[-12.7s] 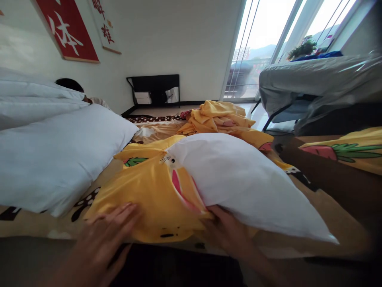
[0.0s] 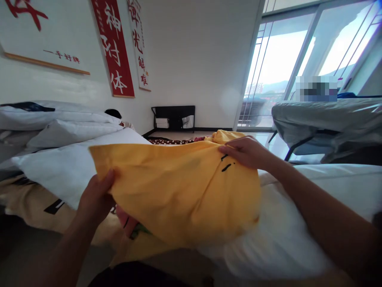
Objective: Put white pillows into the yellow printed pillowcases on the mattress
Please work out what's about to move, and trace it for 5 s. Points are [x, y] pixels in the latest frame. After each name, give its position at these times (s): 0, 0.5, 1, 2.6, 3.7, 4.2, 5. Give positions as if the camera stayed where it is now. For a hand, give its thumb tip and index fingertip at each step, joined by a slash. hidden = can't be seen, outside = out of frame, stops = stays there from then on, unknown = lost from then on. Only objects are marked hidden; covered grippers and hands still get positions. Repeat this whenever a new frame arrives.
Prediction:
white pillow: [286, 219] [276, 222] [267, 217] [265, 223] [252, 222] [240, 222] [250, 226]
yellow printed pillowcase: [182, 191] [186, 181] [183, 184] [173, 201] [164, 198] [168, 195] [175, 197]
right hand: [219, 148]/[240, 157] [226, 137]/[236, 147] unknown

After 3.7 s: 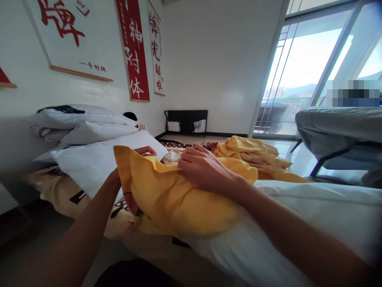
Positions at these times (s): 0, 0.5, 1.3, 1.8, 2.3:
white pillow: [269, 235] [255, 233] [267, 239] [287, 233] [307, 237]
yellow printed pillowcase: [176, 199] [179, 197] [187, 199] [188, 189] [190, 177]
right hand: [181, 166]/[185, 172] [188, 175]/[199, 178] [198, 177]/[201, 180] [213, 166]/[209, 164] [238, 137]/[246, 148]

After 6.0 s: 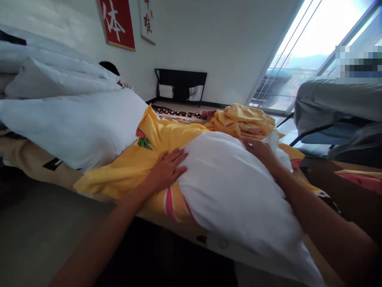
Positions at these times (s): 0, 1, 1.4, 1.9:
white pillow: [236, 187] [244, 145] [232, 158] [229, 164]
yellow printed pillowcase: [140, 163] [143, 165] [145, 160] [133, 177]
left hand: [186, 170]/[188, 156] [235, 200]/[232, 202] [203, 184]/[197, 187] [211, 199]/[197, 182]
right hand: [237, 141]/[231, 141] [190, 160]/[183, 165] [195, 176]/[197, 180] [208, 202]/[198, 199]

